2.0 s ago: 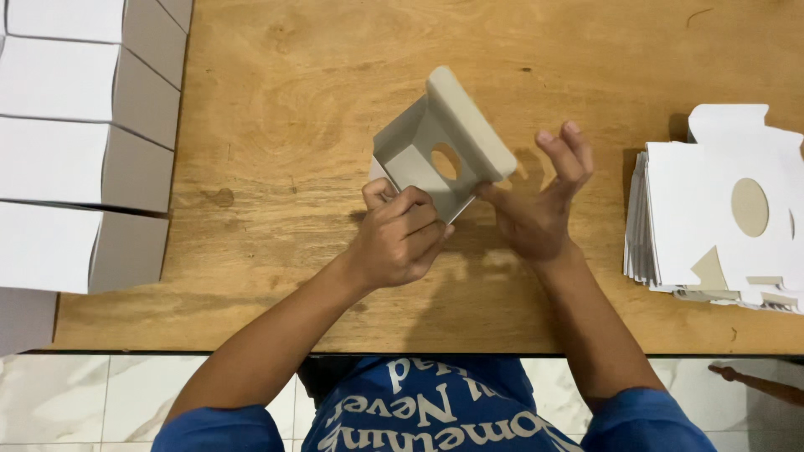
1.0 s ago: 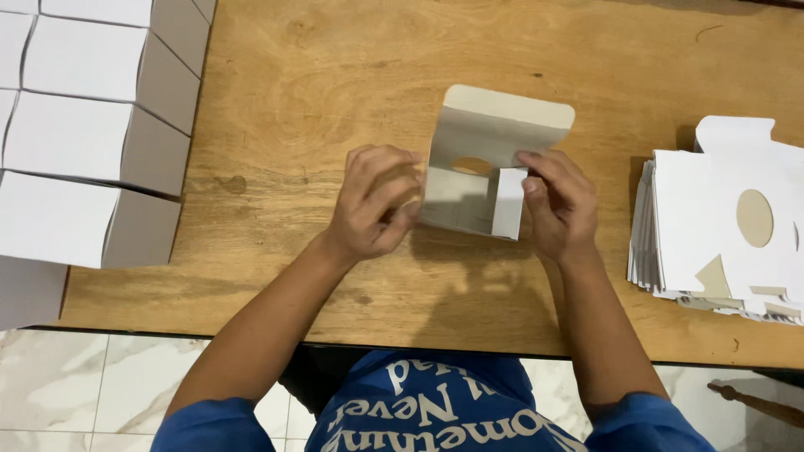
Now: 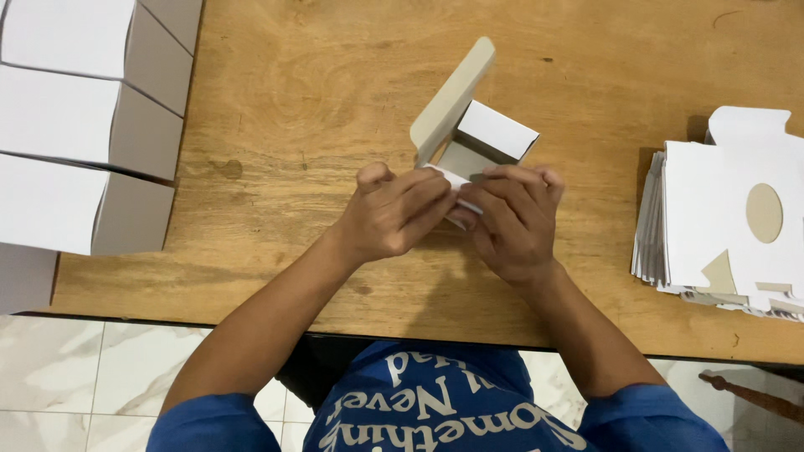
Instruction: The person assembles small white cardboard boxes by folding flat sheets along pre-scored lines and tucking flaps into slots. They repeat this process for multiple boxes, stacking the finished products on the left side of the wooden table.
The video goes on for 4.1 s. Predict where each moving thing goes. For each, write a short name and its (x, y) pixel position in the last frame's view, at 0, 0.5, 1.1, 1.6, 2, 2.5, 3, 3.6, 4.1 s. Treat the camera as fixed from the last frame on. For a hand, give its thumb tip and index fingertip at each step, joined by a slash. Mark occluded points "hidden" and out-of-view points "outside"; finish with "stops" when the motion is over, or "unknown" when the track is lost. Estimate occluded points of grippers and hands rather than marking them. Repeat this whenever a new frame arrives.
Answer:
white cardboard box with oval window: (475, 157) (477, 154) (472, 151) (461, 152) (440, 172) (434, 198) (442, 213) (442, 208) (450, 208)
left hand: (449, 210)/(456, 205) (447, 191)/(435, 184) (433, 179)/(423, 179) (422, 168)/(412, 162) (416, 148)/(395, 106) (412, 117)/(424, 103) (435, 150)/(426, 131) (444, 172)/(434, 181) (450, 247)/(440, 219)
right hand: (455, 206)/(459, 189) (465, 198)/(469, 196) (457, 206)/(467, 193) (511, 188)/(517, 127) (528, 166)/(546, 118) (480, 114)/(491, 90) (488, 141)/(478, 147) (464, 160)/(462, 161) (460, 222)/(463, 214)

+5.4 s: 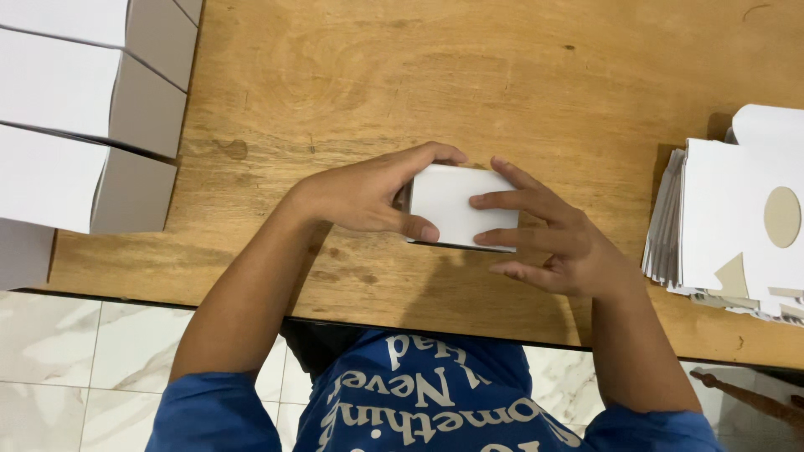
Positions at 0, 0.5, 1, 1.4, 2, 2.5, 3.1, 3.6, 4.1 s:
white cardboard box with oval window: (462, 207) (462, 207) (464, 201) (484, 155) (482, 151) (483, 148) (485, 153) (489, 148) (500, 127)
left hand: (441, 248)/(466, 169) (443, 253)/(464, 158) (452, 198)/(461, 151) (478, 212)/(490, 181) (477, 197)/(477, 190) (477, 195)/(476, 186) (475, 208)/(479, 179) (446, 196)/(482, 157) (483, 216)/(459, 131)
right hand: (489, 268)/(476, 244) (489, 259)/(477, 246) (488, 243)/(479, 237) (490, 216)/(510, 184) (492, 187)/(493, 185) (486, 190)/(495, 174) (492, 198)/(502, 179) (501, 188)/(508, 173) (534, 167)/(566, 124)

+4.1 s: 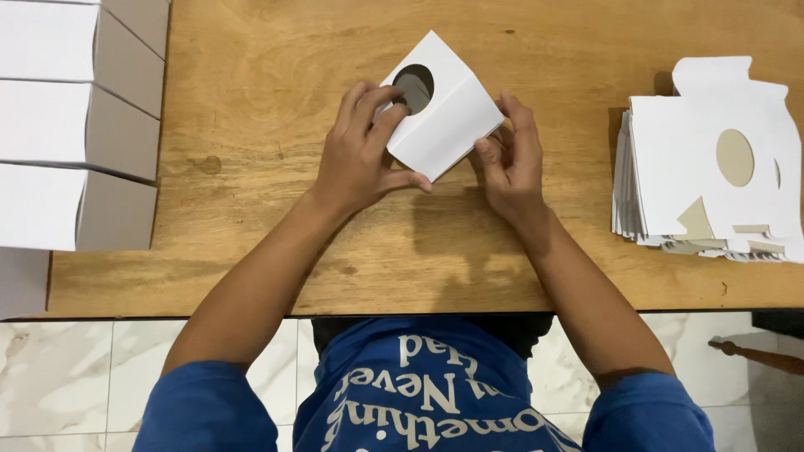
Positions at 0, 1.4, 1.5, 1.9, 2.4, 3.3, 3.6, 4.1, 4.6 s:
white cardboard box with oval window: (440, 107) (174, 281) (154, 288) (145, 300) (89, 294) outside outside (17, 290) (17, 290)
left hand: (436, 189)/(402, 114) (231, 307)/(198, 326) (213, 310)/(182, 323) (204, 313)/(184, 332) (160, 313)/(129, 320) (26, 326)/outside outside (250, 297)/(239, 298) (518, 253)/(508, 242)
right hand: (481, 140)/(503, 96) (247, 265)/(198, 262) (222, 271)/(177, 268) (185, 269)/(148, 283) (137, 283)/(97, 278) (57, 325)/(10, 323) (55, 321)/outside (250, 289)/(211, 266) (471, 237)/(479, 196)

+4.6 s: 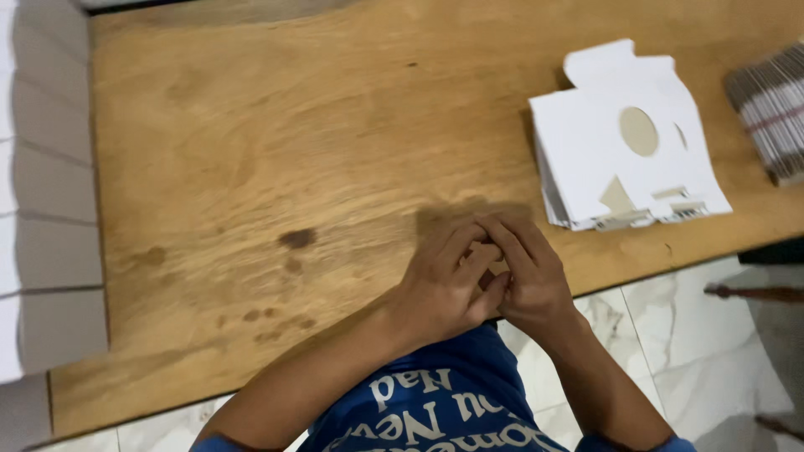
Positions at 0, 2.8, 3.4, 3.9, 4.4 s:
white cardboard box blank with oval window: (624, 138) (636, 139) (456, 159) (446, 165) (449, 164)
left hand: (512, 265)/(503, 255) (549, 192)/(552, 156) (438, 177)/(438, 152) (432, 175)/(434, 158) (425, 174)/(413, 135)
right hand: (468, 253)/(476, 215) (797, 150)/(722, 116) (450, 168)/(499, 112) (446, 179)/(515, 114) (446, 180)/(523, 112)

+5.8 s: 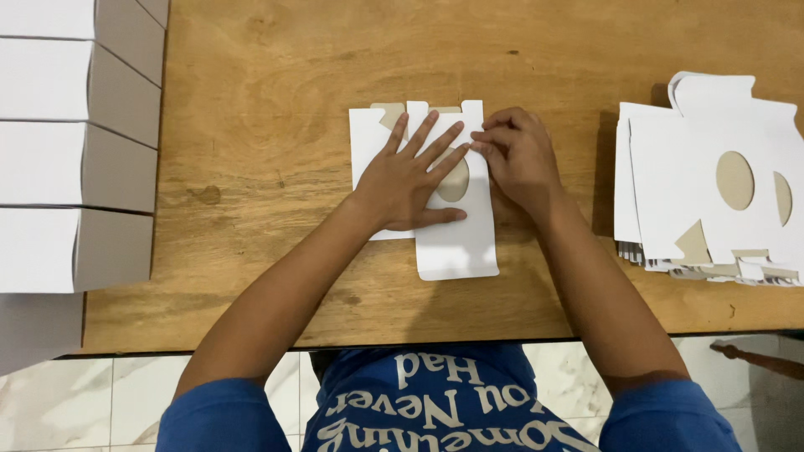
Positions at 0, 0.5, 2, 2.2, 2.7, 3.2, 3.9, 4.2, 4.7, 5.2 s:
white cardboard box blank with oval window: (435, 178) (432, 176) (427, 171) (426, 171) (442, 189) (491, 170) (516, 115) (503, 123) (498, 113) (449, 93)
left hand: (465, 213)/(462, 146) (462, 217)/(463, 144) (356, 148)/(366, 123) (369, 154)/(362, 103) (425, 220)/(381, 83) (439, 233)/(422, 12) (458, 163)/(410, 55) (441, 150)/(390, 48) (432, 114)/(436, 64) (365, 26)/(330, 14)
right hand: (473, 142)/(472, 134) (482, 199)/(482, 191) (444, 169)/(461, 147) (473, 160)/(497, 120) (499, 174)/(520, 96) (615, 163)/(568, 100) (611, 103)/(617, 75) (593, 113)/(605, 78) (570, 103)/(596, 72) (534, 95)/(564, 32)

